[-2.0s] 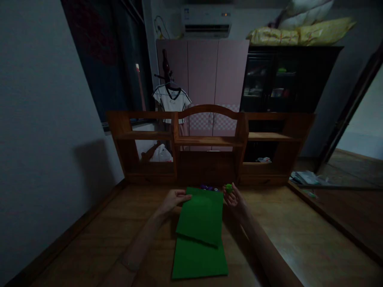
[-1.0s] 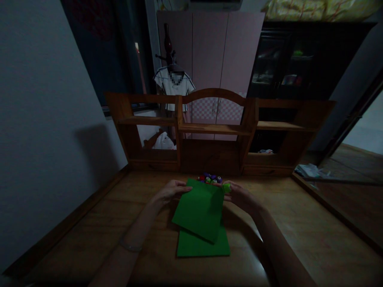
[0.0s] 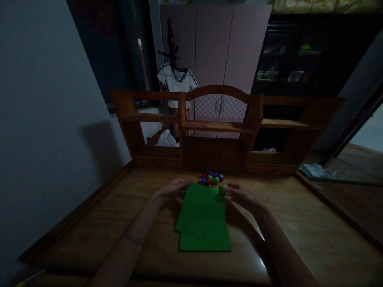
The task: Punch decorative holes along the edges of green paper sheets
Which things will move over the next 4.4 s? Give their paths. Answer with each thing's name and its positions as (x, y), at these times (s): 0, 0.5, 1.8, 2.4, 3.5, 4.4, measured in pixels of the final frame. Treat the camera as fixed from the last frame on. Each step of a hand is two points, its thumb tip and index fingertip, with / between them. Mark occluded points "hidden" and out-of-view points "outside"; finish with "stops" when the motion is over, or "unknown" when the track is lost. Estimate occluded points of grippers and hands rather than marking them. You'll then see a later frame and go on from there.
green paper sheet: (202, 213) (205, 216) (205, 215) (206, 216) (206, 221) (201, 222)
left hand: (193, 180)/(194, 192) (193, 185)/(192, 196) (189, 188)/(193, 192) (191, 194)/(199, 183) (194, 202)/(193, 201) (191, 199)/(191, 196)

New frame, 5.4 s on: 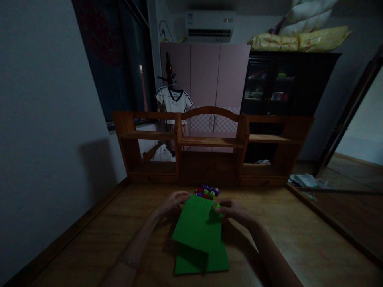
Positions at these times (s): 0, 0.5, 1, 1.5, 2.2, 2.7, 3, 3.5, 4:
green paper sheet: (199, 223) (205, 192) (204, 194) (204, 195) (199, 189) (200, 190) (200, 190) (201, 193) (205, 203)
lime green craft punch: (217, 208) (222, 194) (221, 194) (221, 194) (230, 187) (229, 188) (231, 192) (231, 190) (227, 193)
left hand: (189, 195)/(192, 196) (180, 183)/(192, 196) (198, 199)/(197, 206) (200, 200)/(195, 205) (192, 193)/(189, 202) (193, 194)/(191, 200) (193, 194)/(189, 201) (193, 195)/(191, 201) (196, 200)/(197, 202)
right hand: (218, 211)/(215, 210) (224, 194)/(222, 192) (222, 194)/(221, 192) (222, 194)/(220, 193) (235, 189)/(232, 185) (234, 190)/(230, 187) (235, 187)/(229, 188) (236, 184)/(227, 189) (228, 186)/(222, 192)

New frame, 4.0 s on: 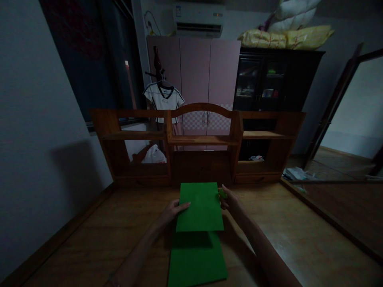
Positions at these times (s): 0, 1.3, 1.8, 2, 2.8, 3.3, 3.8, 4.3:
green paper sheet: (200, 206) (198, 210) (197, 212) (196, 213) (193, 216) (194, 214) (193, 217) (192, 213)
right hand: (224, 186)/(217, 192) (222, 190)/(219, 195) (219, 193)/(218, 200) (219, 194)/(217, 199) (215, 198)/(213, 197) (215, 200)/(214, 199) (214, 200)/(213, 197) (212, 205)/(211, 196)

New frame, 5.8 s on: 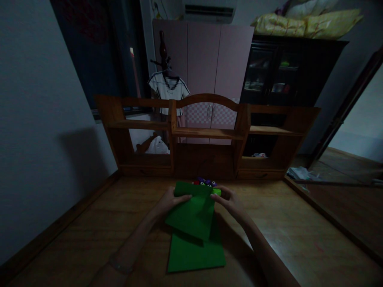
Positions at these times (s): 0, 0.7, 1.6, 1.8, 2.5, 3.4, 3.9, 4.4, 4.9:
lime green craft punch: (217, 192) (218, 191) (225, 186) (222, 187) (218, 187) (218, 185) (217, 186) stops
right hand: (213, 196)/(211, 191) (215, 192)/(214, 193) (227, 180)/(219, 185) (224, 182)/(218, 185) (222, 185)/(216, 186) (222, 184)/(216, 184) (221, 185)/(215, 185) (217, 190)/(214, 189) (216, 192)/(212, 189)

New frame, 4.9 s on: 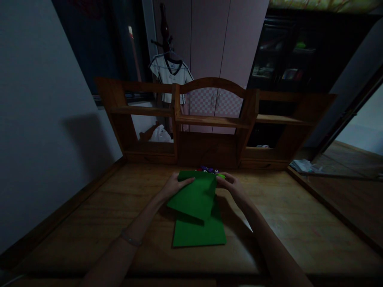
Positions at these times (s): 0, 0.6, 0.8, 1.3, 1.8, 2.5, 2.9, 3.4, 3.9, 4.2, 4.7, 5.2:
green paper sheet: (193, 195) (193, 195) (194, 193) (191, 195) (191, 201) (190, 202) (190, 202) (191, 203) (190, 211) (192, 212) (192, 211) (196, 211)
lime green craft punch: (221, 176) (221, 176) (219, 176) (217, 180) (211, 182) (209, 185) (210, 185) (211, 185) (216, 179) (222, 177) (219, 186) (225, 184)
left hand: (194, 179)/(192, 181) (194, 180)/(192, 181) (194, 180)/(193, 180) (194, 177)/(187, 160) (200, 182)/(204, 178) (198, 184)/(205, 182) (199, 184)/(205, 181) (200, 185)/(207, 182) (200, 183)/(202, 185) (200, 183)/(200, 184) (197, 182)/(197, 183) (194, 182)/(194, 184)
right hand: (219, 179)/(216, 176) (220, 178)/(216, 175) (217, 182)/(216, 175) (215, 186)/(213, 177) (207, 192)/(206, 179) (206, 193)/(205, 181) (207, 193)/(207, 181) (207, 191)/(207, 182) (214, 180)/(211, 179) (224, 173)/(218, 176) (216, 180)/(217, 184) (223, 178)/(223, 184)

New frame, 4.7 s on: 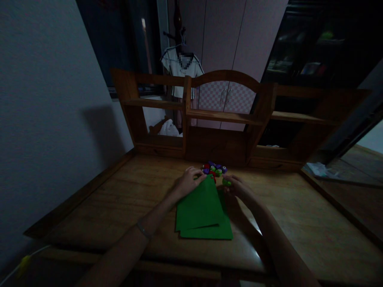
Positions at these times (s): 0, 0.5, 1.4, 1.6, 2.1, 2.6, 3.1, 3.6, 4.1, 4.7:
green paper sheet: (199, 204) (203, 205) (203, 209) (204, 210) (199, 210) (200, 209) (200, 208) (204, 204) (205, 206) (203, 213)
lime green craft punch: (227, 183) (233, 182) (232, 180) (233, 180) (235, 180) hidden hidden hidden hidden hidden
red craft punch: (214, 180) (214, 180) (214, 180) (214, 180) (214, 181) (223, 175) (222, 170) (227, 171) (223, 176) (225, 178)
left hand: (206, 177)/(205, 177) (202, 177)/(201, 179) (205, 181)/(204, 185) (206, 188)/(204, 188) (202, 186)/(206, 185) (202, 185)/(206, 185) (202, 185)/(207, 184) (205, 183)/(206, 182) (205, 180)/(207, 182) (208, 184)/(207, 188)
right hand: (224, 176)/(224, 180) (231, 175)/(231, 181) (229, 181)/(230, 179) (228, 178)/(229, 173) (215, 186)/(211, 178) (221, 179)/(220, 172) (226, 174)/(226, 165) (225, 174)/(225, 167) (227, 172)/(217, 174) (223, 178)/(221, 181)

